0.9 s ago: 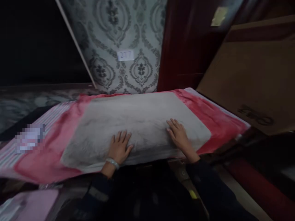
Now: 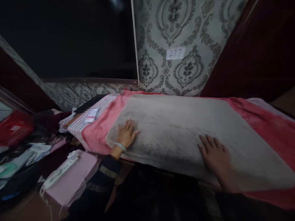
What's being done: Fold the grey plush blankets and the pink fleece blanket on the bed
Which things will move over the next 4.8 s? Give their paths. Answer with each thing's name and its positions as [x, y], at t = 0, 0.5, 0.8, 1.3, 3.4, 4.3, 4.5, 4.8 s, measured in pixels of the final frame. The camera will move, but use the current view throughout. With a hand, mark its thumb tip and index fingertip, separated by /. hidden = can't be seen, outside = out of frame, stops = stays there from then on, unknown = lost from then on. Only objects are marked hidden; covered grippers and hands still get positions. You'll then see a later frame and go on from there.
left hand: [135, 130]/[134, 123] [153, 134]/[152, 125] [152, 133]/[151, 125] [150, 131]/[150, 123] [138, 120]/[139, 112] [128, 110]/[129, 107] [131, 113]/[133, 108] [132, 114]/[133, 110]
right hand: [201, 145]/[202, 137] [158, 137]/[159, 128] [173, 140]/[174, 131] [228, 144]/[230, 137] [204, 134]/[200, 128] [143, 131]/[141, 125] [134, 123]/[132, 116] [139, 113]/[137, 109]

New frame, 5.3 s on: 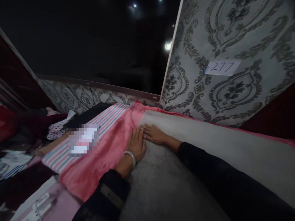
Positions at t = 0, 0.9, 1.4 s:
right hand: [142, 137]/[138, 129] [169, 145]/[162, 134] [177, 122]/[176, 116]

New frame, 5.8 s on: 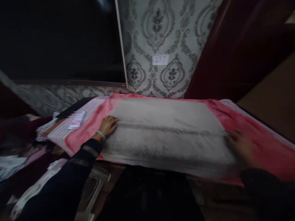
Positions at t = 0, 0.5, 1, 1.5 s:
grey plush blanket: [164, 130] [158, 128] [158, 127] [161, 127]

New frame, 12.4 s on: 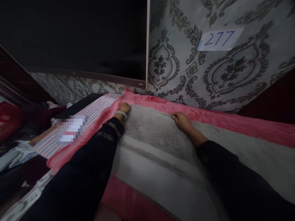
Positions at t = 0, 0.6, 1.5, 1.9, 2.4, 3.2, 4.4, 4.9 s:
grey plush blanket: [203, 169] [201, 174] [190, 170] [175, 151] [174, 147] [178, 141] [197, 166] [184, 148]
left hand: [130, 106]/[130, 108] [116, 128]/[114, 131] [112, 130]/[111, 129] [111, 131]/[111, 129] [111, 132]/[112, 131] [128, 143]/[129, 128] [130, 131]/[134, 123] [179, 166]/[182, 150]
right hand: [173, 117]/[171, 117] [163, 151]/[160, 138] [134, 146]/[134, 132] [127, 122]/[128, 114] [130, 108]/[133, 105] [125, 117]/[126, 109] outside outside

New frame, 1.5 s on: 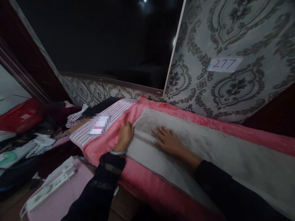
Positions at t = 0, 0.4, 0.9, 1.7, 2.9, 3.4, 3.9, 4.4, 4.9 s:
grey plush blanket: [205, 157] [192, 143] [189, 143] [192, 139] [209, 160] [196, 146] [195, 146] [194, 147] [202, 156]
left hand: [133, 127]/[131, 126] [132, 128]/[131, 126] [132, 129]/[132, 128] [146, 139]/[147, 127] [149, 129]/[151, 123] [192, 161]/[194, 149] [193, 162]/[193, 148] [195, 166]/[198, 154] [199, 136]/[197, 127]
right hand: [153, 141]/[151, 131] [144, 122]/[145, 116] [146, 111]/[148, 109] [142, 118]/[142, 112] outside outside outside outside [251, 163]/[251, 147]

